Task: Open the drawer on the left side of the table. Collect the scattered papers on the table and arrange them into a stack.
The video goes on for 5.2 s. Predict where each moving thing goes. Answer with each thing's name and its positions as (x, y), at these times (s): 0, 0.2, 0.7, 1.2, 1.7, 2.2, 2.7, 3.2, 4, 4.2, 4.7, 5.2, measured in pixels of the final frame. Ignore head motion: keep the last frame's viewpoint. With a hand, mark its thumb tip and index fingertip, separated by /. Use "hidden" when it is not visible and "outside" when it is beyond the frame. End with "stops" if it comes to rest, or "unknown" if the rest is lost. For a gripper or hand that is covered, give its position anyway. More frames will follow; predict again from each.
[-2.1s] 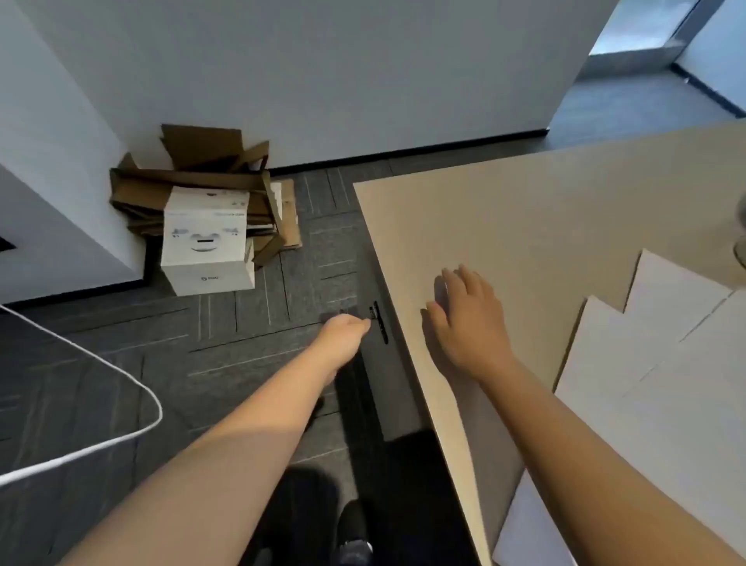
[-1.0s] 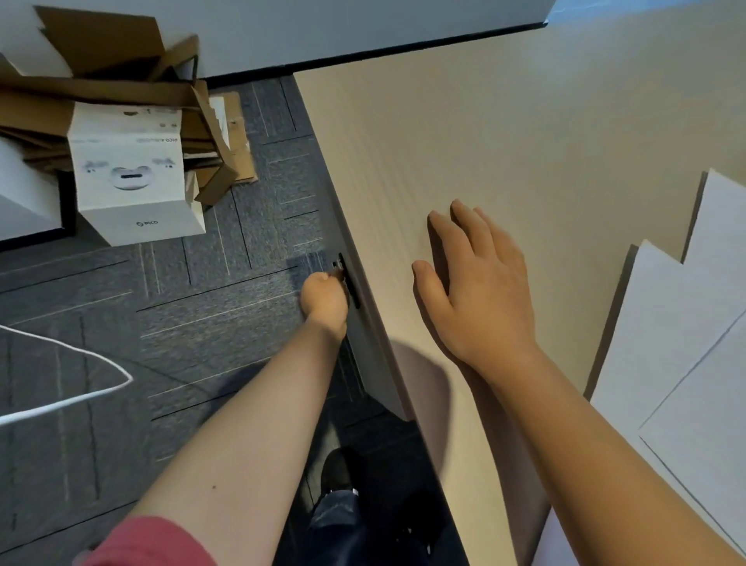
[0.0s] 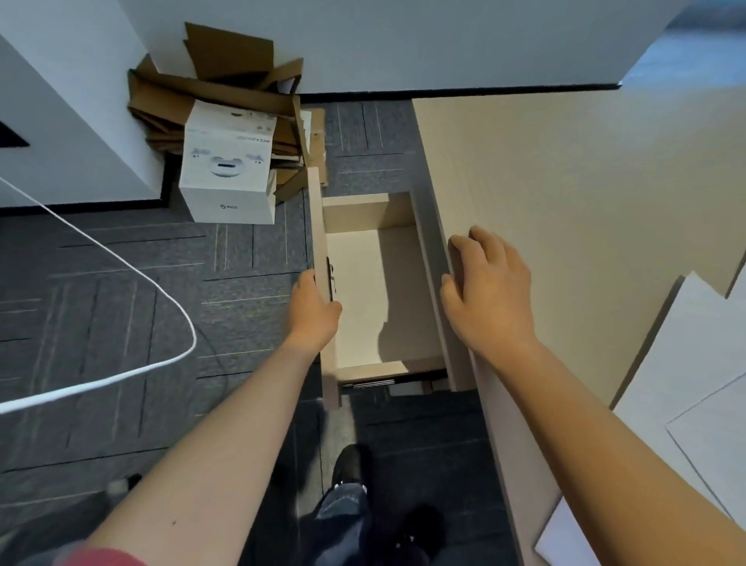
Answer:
light wooden drawer: (371, 286) (351, 291) (332, 294) (332, 294) (332, 294) hidden hidden hidden hidden hidden hidden hidden
stack of white paper sheets: (682, 403) (682, 403) (682, 403) (682, 403) outside outside outside outside (713, 533) outside outside outside
left hand: (332, 302)/(322, 276) (293, 305)/(282, 279) (441, 211)/(444, 200) outside outside outside outside outside outside outside outside outside
right hand: (446, 276)/(455, 240) (447, 273)/(456, 235) (589, 264)/(582, 242) outside outside outside outside outside outside outside outside outside

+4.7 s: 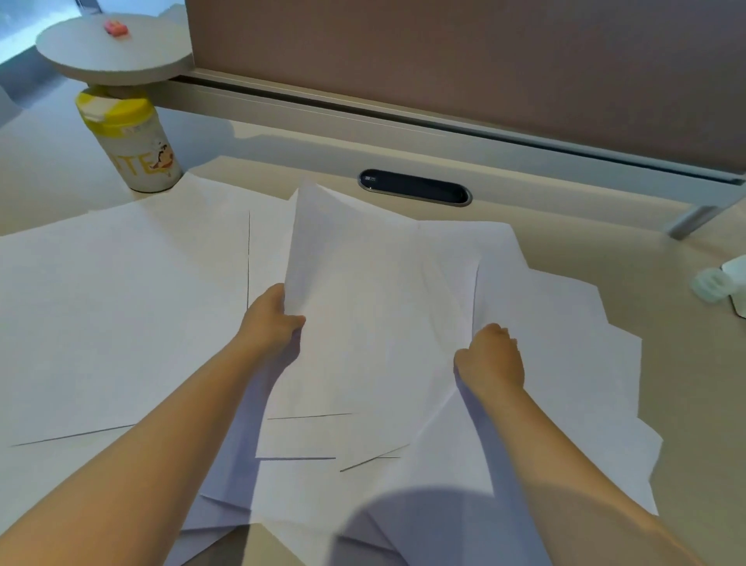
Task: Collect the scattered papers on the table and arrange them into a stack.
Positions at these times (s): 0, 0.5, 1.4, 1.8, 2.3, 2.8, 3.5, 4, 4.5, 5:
stack of white paper sheets: (373, 333) (354, 334) (440, 350) (428, 339) (434, 344) (470, 356) (440, 364) (414, 345) (400, 325) (336, 333)
left hand: (298, 313)/(295, 294) (308, 324)/(319, 311) (331, 294)/(333, 290) (326, 294)/(336, 297) (337, 307)/(336, 319) (392, 328)/(366, 311) (384, 327)/(351, 300) (313, 329)/(266, 300) (264, 280)/(273, 295) (229, 304)/(188, 289)
right hand: (470, 354)/(484, 342) (410, 301)/(409, 313) (530, 335)/(534, 345) (499, 294)/(513, 295) (516, 309)/(532, 302) (514, 327)/(514, 321) (483, 336)/(482, 318) (480, 318)/(476, 296) (461, 302)/(458, 281) (411, 278)/(423, 268)

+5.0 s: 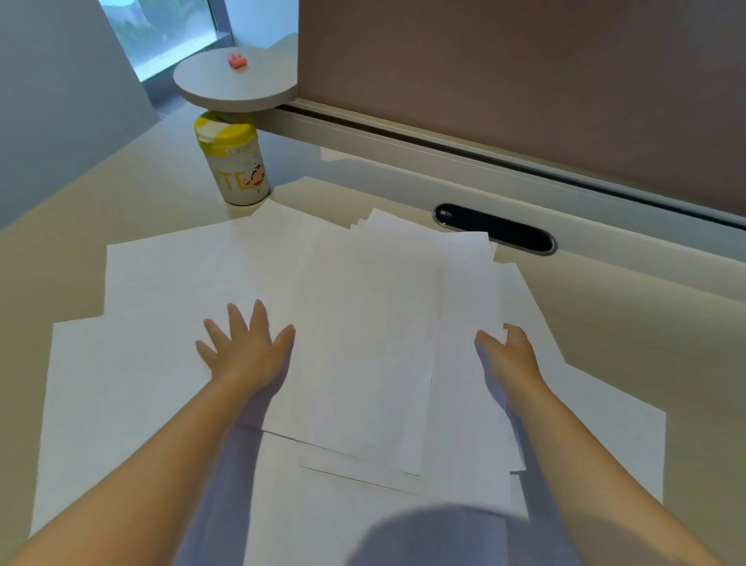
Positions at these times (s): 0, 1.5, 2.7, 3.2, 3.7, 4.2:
stack of white paper sheets: (385, 373) (383, 375) (308, 383) (289, 365) (268, 366) (303, 366)
left hand: (287, 324)/(254, 302) (316, 341)/(315, 331) (220, 345)/(214, 348) (194, 328)/(199, 317) (177, 328)/(165, 328) (235, 318)/(194, 284)
right hand: (474, 330)/(488, 319) (475, 349)/(491, 338) (370, 351)/(383, 342) (395, 318)/(392, 331) (377, 311)/(386, 303) (390, 326)/(385, 325)

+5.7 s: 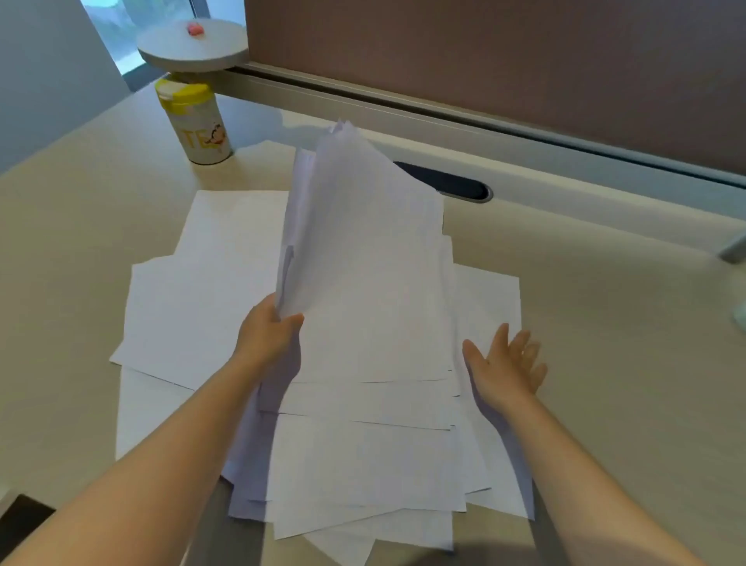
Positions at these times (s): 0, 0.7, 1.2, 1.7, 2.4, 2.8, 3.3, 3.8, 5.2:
stack of white paper sheets: (367, 350) (333, 313) (357, 317) (349, 321) (378, 326) (420, 377) (392, 347) (290, 382) (291, 293)
left hand: (296, 313)/(290, 302) (261, 294)/(253, 284) (247, 290)/(227, 276) (234, 308)/(184, 291) (252, 295)/(265, 290) (309, 329)/(311, 335) (289, 329)/(300, 330) (188, 374)/(157, 378) (233, 243)/(207, 219)
right hand: (467, 341)/(507, 323) (409, 300)/(408, 299) (415, 296)/(406, 278) (411, 305)/(413, 287) (448, 322)/(452, 304) (501, 374)/(505, 355) (471, 347)/(472, 323) (354, 333)/(352, 330) (357, 271)/(370, 258)

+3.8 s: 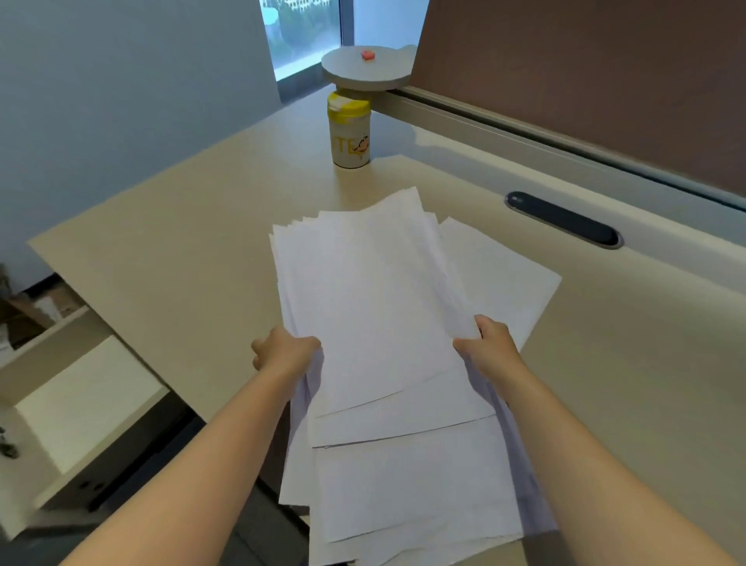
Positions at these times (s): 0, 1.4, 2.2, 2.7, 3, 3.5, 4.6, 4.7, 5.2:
stack of white paper sheets: (390, 373) (400, 295) (368, 287) (425, 139) outside (429, 102) (435, 99) (431, 112) (427, 122)
left hand: (310, 341)/(282, 337) (361, 239)/(342, 214) (319, 253)/(318, 253) (344, 148)/(349, 131) (339, 71)/(344, 43) (364, 95)/(360, 76) (396, 53)/(391, 27) (382, 35)/(384, 22) (365, 2)/(368, 8)
right hand: (459, 345)/(456, 342) (466, 288)/(479, 279) (417, 275)/(426, 276) (490, 167)/(501, 158) (510, 79)/(521, 78) (489, 116)/(505, 105) (498, 77)/(514, 58) (497, 88)/(511, 63) (493, 94)/(511, 67)

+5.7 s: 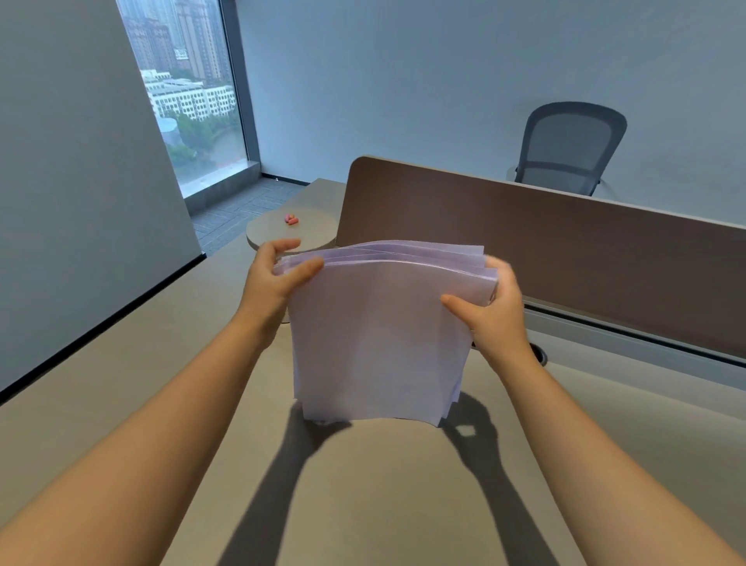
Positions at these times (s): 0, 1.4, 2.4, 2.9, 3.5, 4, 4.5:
stack of white paper sheets: (382, 333) (391, 342) (386, 334) (355, 370) (345, 311) (344, 335) (347, 344)
left hand: (326, 256)/(308, 242) (343, 321)/(340, 295) (341, 338)/(333, 321) (324, 309)/(328, 304) (263, 307)/(248, 288) (268, 347)/(256, 327) (276, 376)/(270, 365)
right hand: (442, 292)/(467, 251) (430, 332)/(441, 313) (430, 329)/(432, 317) (417, 329)/(406, 331) (421, 325)/(421, 312) (410, 339)/(418, 323) (420, 382)/(425, 372)

